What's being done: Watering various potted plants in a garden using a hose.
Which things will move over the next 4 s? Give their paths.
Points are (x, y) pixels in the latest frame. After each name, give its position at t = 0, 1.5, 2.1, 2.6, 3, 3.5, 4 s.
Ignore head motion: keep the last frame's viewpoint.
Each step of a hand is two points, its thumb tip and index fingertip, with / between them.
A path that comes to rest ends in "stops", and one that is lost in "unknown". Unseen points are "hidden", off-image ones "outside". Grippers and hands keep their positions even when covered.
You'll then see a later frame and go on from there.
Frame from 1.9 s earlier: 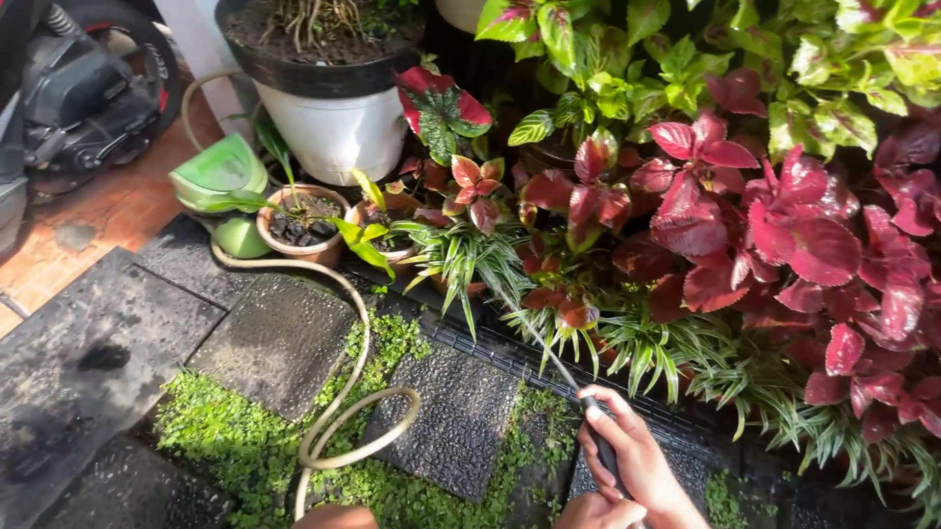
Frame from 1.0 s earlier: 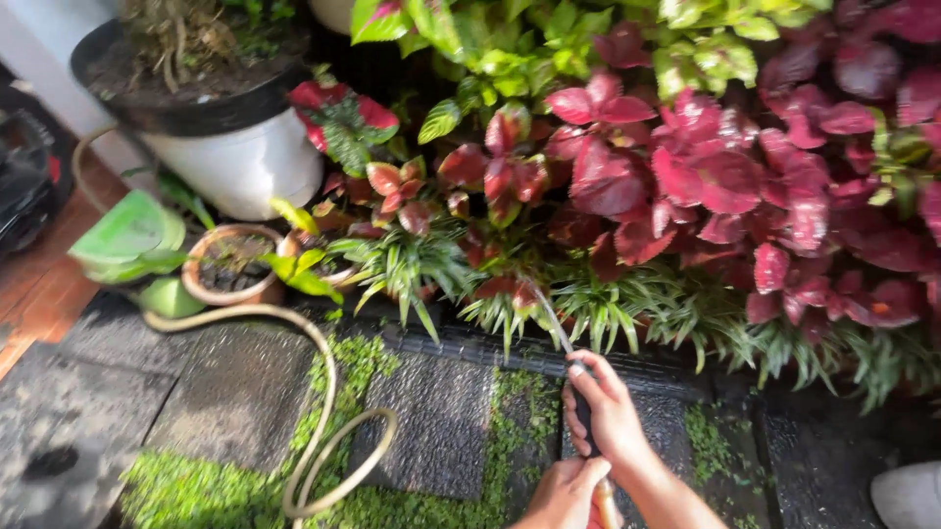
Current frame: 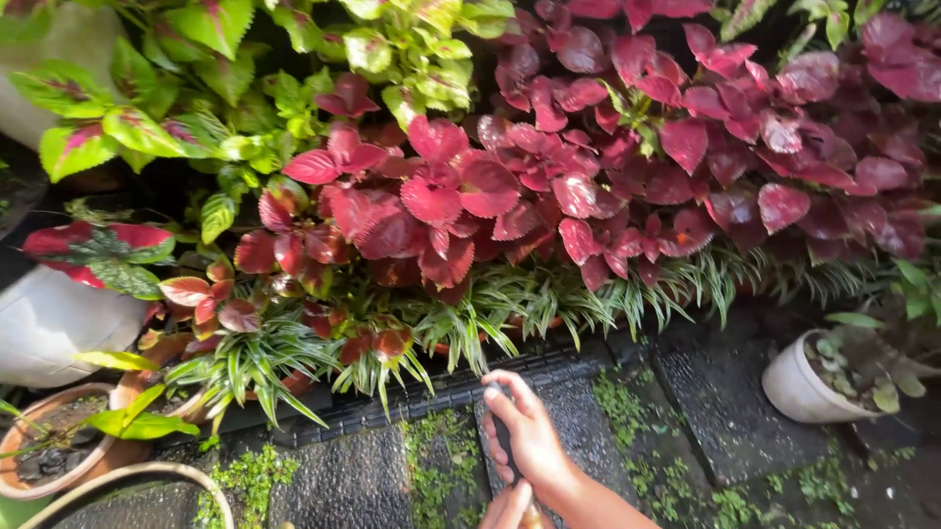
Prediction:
beige garden hose with black spray nozzle: (510, 456) (564, 453) (550, 452) (546, 452) (534, 463) (539, 473) (552, 487)
left hand: (532, 505)/(527, 480) (563, 493)/(582, 510) (557, 497)/(574, 509) (547, 497)/(567, 508) (542, 507)/(559, 528) (546, 517)/outside outside
right hand: (487, 392)/(480, 384) (557, 378)/(551, 369) (539, 376)/(534, 366) (539, 376)/(535, 361) (520, 389)/(517, 379) (527, 395)/(525, 385) (541, 407)/(541, 395)

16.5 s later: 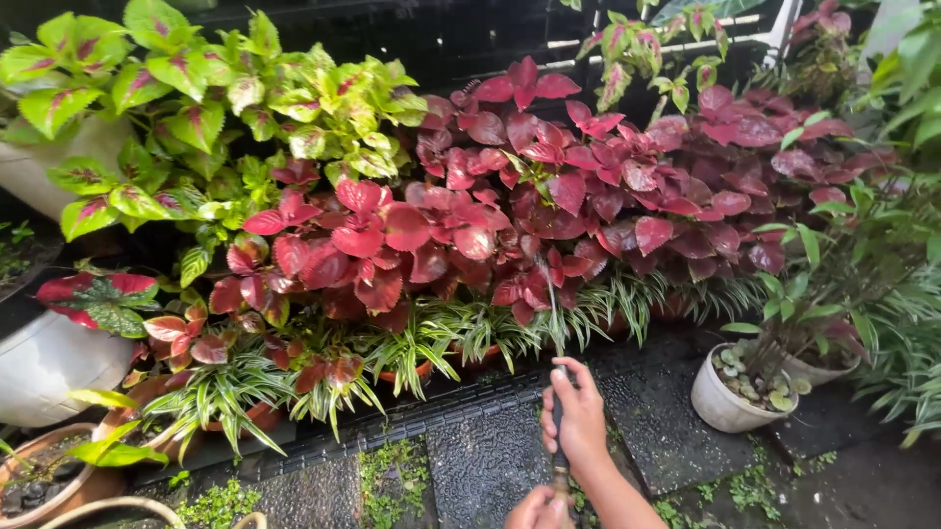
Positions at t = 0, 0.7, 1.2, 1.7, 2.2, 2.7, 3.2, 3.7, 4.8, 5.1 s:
beige garden hose with black spray nozzle: (560, 448) (557, 441) (574, 436) (584, 450) (551, 457) (524, 456) (525, 450) (546, 450) (567, 449) (567, 452)
left hand: (559, 496)/(572, 503) (551, 458)/(561, 481) (574, 450)/(592, 473) (583, 473)/(602, 491) (549, 482)/(558, 495) (534, 480)/(545, 496) (530, 474)/(541, 477) (547, 486)/(562, 495) (566, 495)/(583, 497) (567, 495)/(584, 498)
right hand: (554, 374)/(548, 363) (557, 372)/(550, 362) (570, 369)/(564, 362) (579, 382)/(575, 377) (546, 386)/(544, 379) (503, 400)/(498, 392) (515, 382)/(512, 377) (545, 378)/(543, 370) (562, 383)/(559, 377) (562, 386)/(557, 382)

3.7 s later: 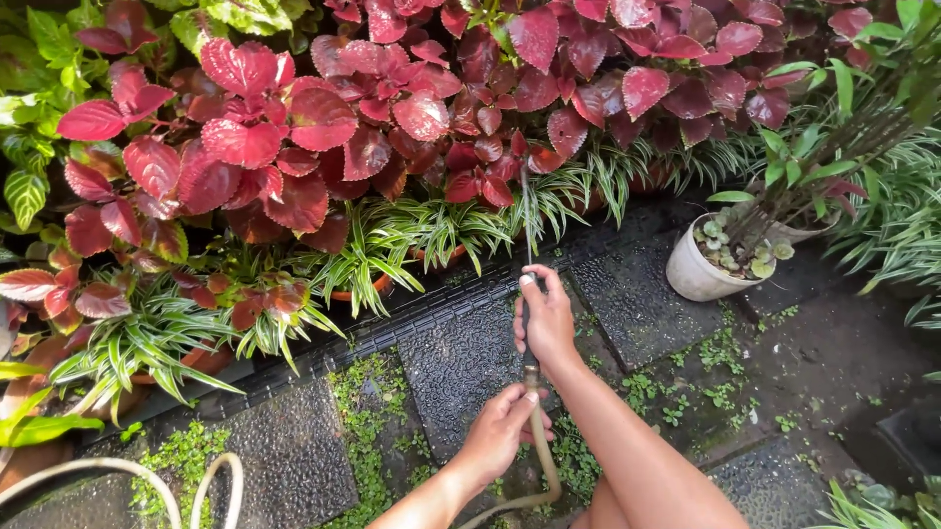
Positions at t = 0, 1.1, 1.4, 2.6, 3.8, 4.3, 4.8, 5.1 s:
beige garden hose with black spray nozzle: (529, 357) (553, 354) (553, 356) (563, 357) (553, 360) (553, 366) (531, 379) (498, 383)
left hand: (533, 394)/(550, 398) (555, 401)/(572, 396) (556, 401)/(573, 398) (565, 410)/(581, 400) (558, 388)/(572, 385) (561, 387)/(572, 399) (543, 397)/(557, 410) (510, 400)/(528, 410)
right hand: (523, 280)/(519, 271) (543, 283)/(538, 276) (542, 286)/(535, 281) (552, 286)/(548, 281) (543, 285)/(538, 278) (539, 292)/(532, 282) (504, 311)/(496, 302) (458, 329)/(455, 310)

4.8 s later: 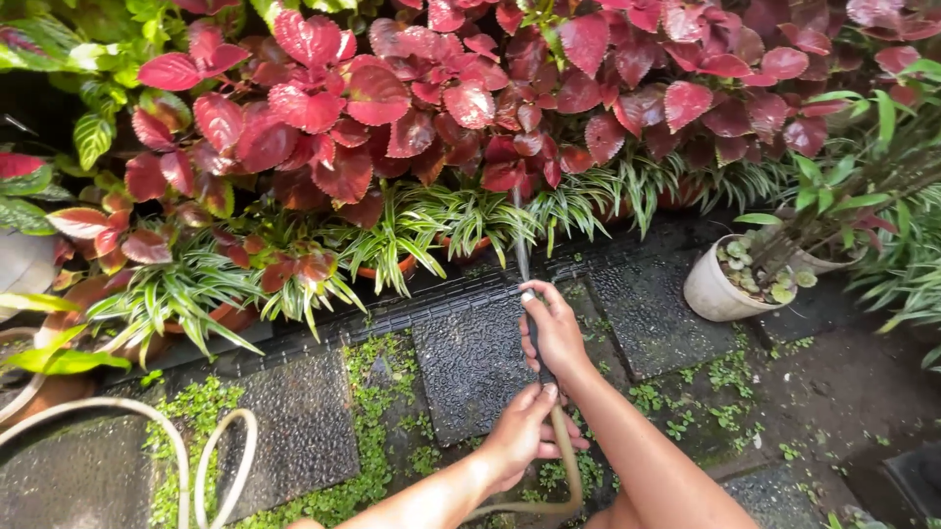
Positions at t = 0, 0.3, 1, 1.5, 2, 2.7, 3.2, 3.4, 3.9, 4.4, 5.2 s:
beige garden hose with black spray nozzle: (543, 367) (510, 367) (489, 355) (479, 354) (473, 356) (547, 347) (602, 347) (604, 350) (599, 352) (596, 353) (604, 354)
left hand: (552, 387)/(563, 402) (519, 386)/(535, 399) (500, 375)/(514, 387) (494, 376)/(507, 389) (491, 376)/(504, 390) (547, 367)/(559, 391) (590, 382)/(608, 391) (593, 387)/(611, 393) (587, 389)/(606, 394) (584, 390)/(601, 396) (590, 392)/(609, 393)
right hand: (524, 299)/(517, 290) (478, 310)/(477, 293) (458, 302)/(460, 280) (442, 310)/(442, 285) (436, 311)/(436, 285) (530, 291)/(539, 273) (597, 283)/(608, 266) (598, 284)/(610, 267) (596, 285)/(606, 269) (588, 285)/(600, 268) (604, 286)/(616, 270)

